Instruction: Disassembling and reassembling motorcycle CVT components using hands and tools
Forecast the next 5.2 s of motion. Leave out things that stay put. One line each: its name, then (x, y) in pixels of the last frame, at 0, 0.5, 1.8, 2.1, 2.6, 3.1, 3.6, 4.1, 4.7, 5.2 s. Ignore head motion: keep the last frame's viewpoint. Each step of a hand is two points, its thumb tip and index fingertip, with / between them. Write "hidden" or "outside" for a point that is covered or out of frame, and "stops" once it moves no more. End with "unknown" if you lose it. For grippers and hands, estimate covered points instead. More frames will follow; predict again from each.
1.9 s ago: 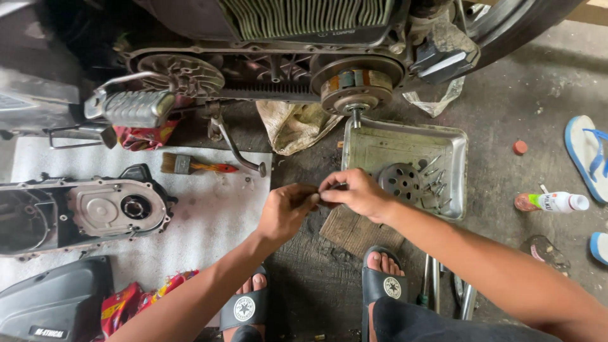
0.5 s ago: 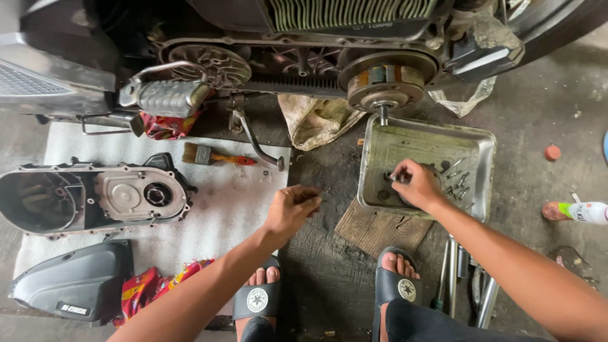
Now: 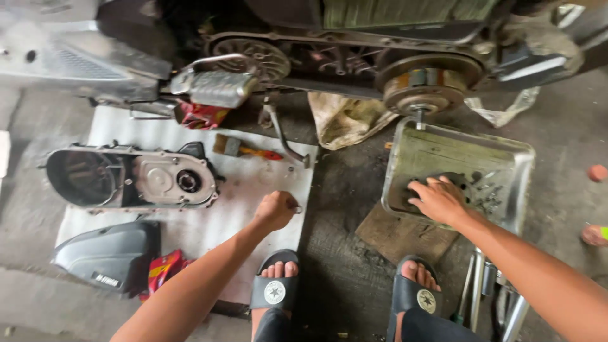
finned drive pulley face: (250, 59) (250, 59) (250, 59) (250, 59) (250, 59) (250, 59) (250, 59) (250, 59) (250, 59) (228, 62)
thin metal washer: (298, 209) (336, 197) (371, 210) (369, 208) (353, 207) hidden hidden hidden (236, 195) (236, 195)
small dark metal washer: hidden hidden (381, 202) (385, 201) (398, 195) hidden hidden hidden (380, 202) (380, 202)
small steel nut: hidden hidden hidden hidden hidden hidden hidden (396, 213) (316, 210) (213, 205)
left hand: (296, 211)/(298, 206) (334, 198)/(334, 194) (366, 218)/(364, 206) (366, 216)/(361, 203) (355, 211)/(353, 204) (348, 210)/(348, 206) (347, 208)/(349, 205) (308, 213)/(310, 209) (258, 200)/(259, 198) (220, 98)/(218, 91)
right hand: (413, 202)/(415, 191) (412, 199)/(414, 194) (394, 198)/(380, 194) (380, 207)/(372, 199) (392, 195)/(392, 190) (398, 199)/(400, 193) (399, 198)/(402, 192) (400, 212)/(394, 210) (287, 194)/(279, 184) (255, 80)/(270, 60)

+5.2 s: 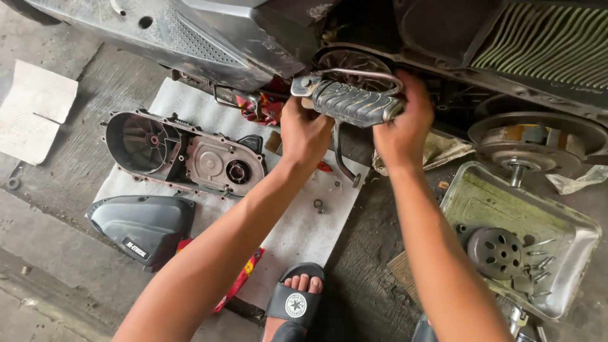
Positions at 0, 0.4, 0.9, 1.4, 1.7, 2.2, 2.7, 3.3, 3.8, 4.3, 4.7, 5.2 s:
finned drive pulley face: (355, 72) (355, 70) (335, 137) (284, 224) (288, 222) (281, 222) (281, 222) (281, 222) (281, 222) (290, 223) (273, 222) (292, 201)
thick round metal spacer: hidden hidden hidden hidden hidden hidden hidden hidden hidden hidden (260, 230) (279, 222)
left hand: (330, 103)/(326, 96) (342, 99)/(327, 69) (336, 150)/(313, 128) (280, 227)/(273, 209) (284, 223)/(275, 207) (333, 101)/(327, 127) (350, 88)/(346, 108) (358, 87)/(357, 99) (362, 91)/(365, 97) (285, 218)/(286, 216) (270, 231)/(268, 222) (290, 216)/(287, 208)
right hand: (367, 93)/(389, 77) (361, 95)/(368, 91) (332, 149)/(340, 148) (322, 207)/(325, 200) (320, 207)/(324, 204) (346, 116)/(353, 114) (359, 102)/(365, 93) (362, 87)/(367, 71) (374, 88)/(376, 77) (309, 208)/(312, 199) (284, 230)/(284, 221) (307, 208)/(311, 198)

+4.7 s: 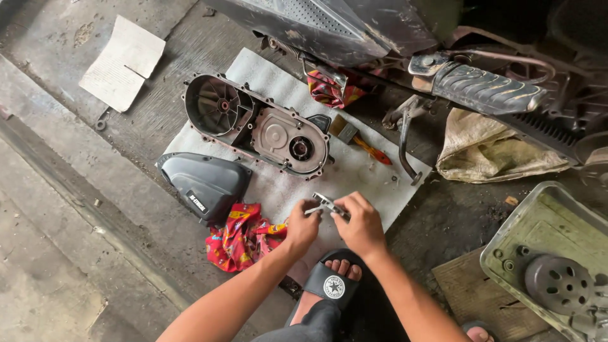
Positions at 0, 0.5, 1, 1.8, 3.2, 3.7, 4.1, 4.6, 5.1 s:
finned drive pulley face: (329, 205) (367, 189) (475, 101) (481, 93) (490, 58) (498, 54) (483, 47) (476, 44) (483, 51)
thick round metal spacer: (312, 211) (335, 207) (337, 219) stops
left hand: (318, 213)/(317, 203) (344, 203)/(340, 194) (422, 76)/(419, 89) (441, 58)/(439, 72) (447, 60)/(445, 70) (453, 61)/(442, 69) (451, 70)/(435, 73) (453, 83)/(439, 85) (537, 129)/outside
right hand: (334, 215)/(336, 206) (370, 198)/(377, 190) (481, 102)/(498, 98) (494, 86)/(509, 77) (501, 84)/(509, 78) (504, 81)/(511, 79) outside/(576, 102) (590, 80)/(558, 86) (526, 133)/(529, 125)

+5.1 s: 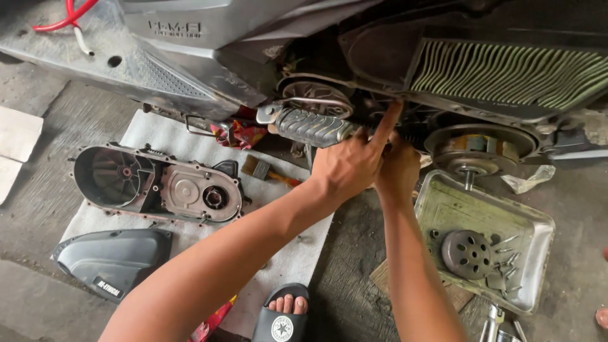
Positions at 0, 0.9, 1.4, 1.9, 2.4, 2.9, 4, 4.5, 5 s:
thick round metal spacer: (267, 264) (267, 264) (267, 264) (267, 264) (267, 264) (267, 264) (287, 210) (355, 152) (359, 149)
left hand: (378, 147)/(401, 106) (378, 135)/(386, 93) (372, 131)/(377, 105) (350, 128)/(357, 140) (333, 129)/(312, 109) (324, 125)/(312, 112) (314, 137)/(293, 109) (326, 134)/(298, 112) (323, 129)/(305, 122)
right hand: (384, 146)/(386, 138) (417, 115)/(403, 117) (409, 100)/(395, 104) (399, 96)/(386, 106) (378, 83)/(359, 83) (379, 87)/(352, 89) (289, 210)/(286, 205) (375, 129)/(366, 136) (400, 101)/(380, 112)

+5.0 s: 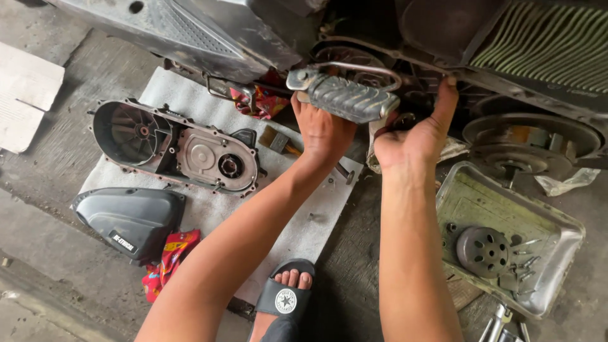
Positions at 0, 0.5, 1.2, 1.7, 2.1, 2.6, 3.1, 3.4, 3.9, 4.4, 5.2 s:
finned drive pulley face: (349, 65) (352, 57) (352, 58) (352, 57) (356, 52) (356, 52) (354, 49) (350, 52) (351, 53) (354, 54) (357, 53)
thick round metal spacer: (405, 122) (417, 112) hidden hidden hidden hidden hidden hidden (402, 135) hidden hidden
left hand: (358, 99)/(339, 88) (358, 97)/(342, 84) (356, 101)/(344, 78) (357, 107)/(362, 80) (393, 103)/(417, 71) (402, 80)/(430, 49) (359, 107)/(333, 73) (357, 100)/(341, 76) (357, 88)/(339, 78) (351, 92)/(341, 77) (345, 86)/(339, 77)
right hand: (463, 68)/(429, 83) (459, 71)/(437, 73) (461, 80)/(435, 78) (441, 74)/(420, 61) (460, 74)/(428, 74) (457, 73)/(436, 67) (446, 48)/(428, 79) (435, 50)/(421, 84) (438, 94)/(398, 110) (347, 88)/(360, 92) (361, 74)/(377, 69)

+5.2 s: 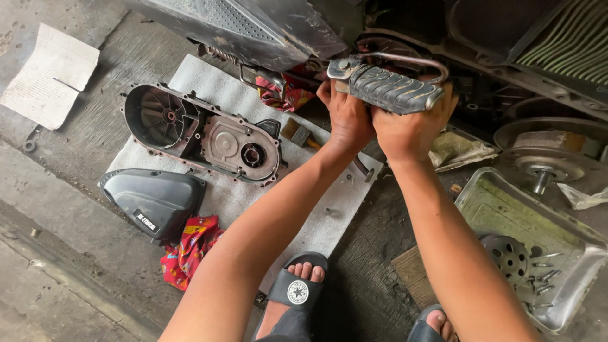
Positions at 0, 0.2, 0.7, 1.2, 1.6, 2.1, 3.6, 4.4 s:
small steel nut: (329, 211) (329, 211) (329, 211) (329, 211) (329, 211) (329, 211) (318, 204) (327, 139)
left hand: (374, 90)/(368, 80) (375, 93)/(369, 73) (371, 98)/(369, 75) (369, 97)/(371, 76) (364, 111)/(370, 90) (392, 96)/(390, 80) (320, 220)/(323, 213) (323, 129)/(325, 129)
right hand: (392, 79)/(410, 75) (392, 76)/(405, 71) (397, 78)/(426, 72) (399, 72)/(419, 73) (391, 94)/(403, 83) (404, 222)/(406, 215) (386, 93)/(394, 93) (390, 83)/(379, 94)

